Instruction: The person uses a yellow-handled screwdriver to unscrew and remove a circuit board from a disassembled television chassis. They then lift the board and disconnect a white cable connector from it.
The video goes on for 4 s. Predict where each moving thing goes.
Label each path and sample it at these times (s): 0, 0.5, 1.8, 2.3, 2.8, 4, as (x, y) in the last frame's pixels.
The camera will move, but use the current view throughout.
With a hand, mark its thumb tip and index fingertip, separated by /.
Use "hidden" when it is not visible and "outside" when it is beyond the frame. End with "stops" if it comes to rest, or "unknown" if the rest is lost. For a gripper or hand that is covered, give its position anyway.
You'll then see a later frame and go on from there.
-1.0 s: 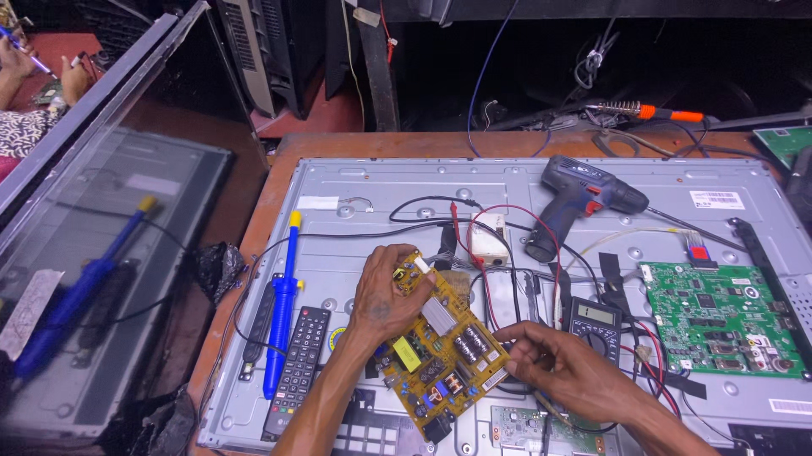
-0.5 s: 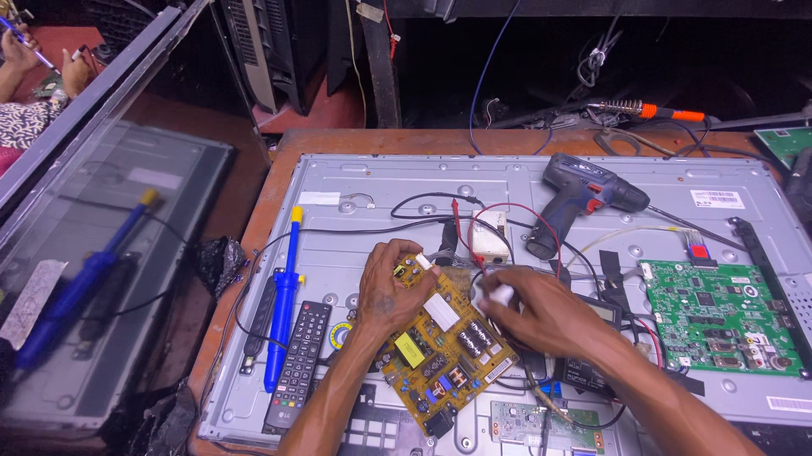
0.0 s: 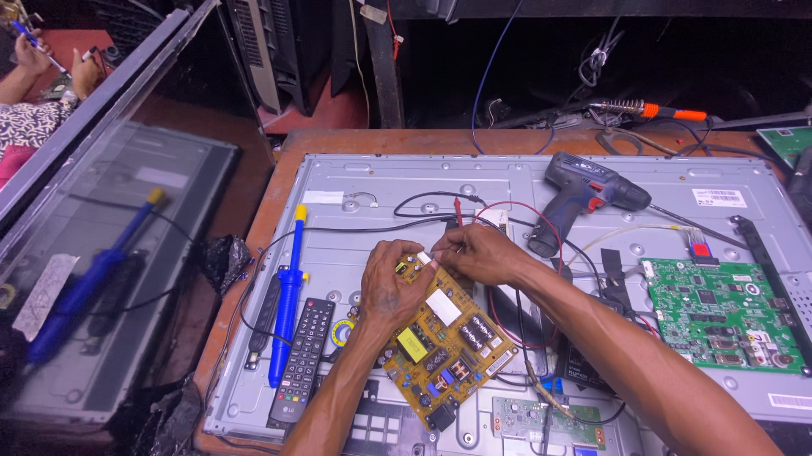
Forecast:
left hand: (435, 265)/(420, 252) (434, 266)/(424, 251) (440, 268)/(433, 251) (444, 267)/(438, 247) (437, 265)/(428, 249) (439, 270)/(431, 252)

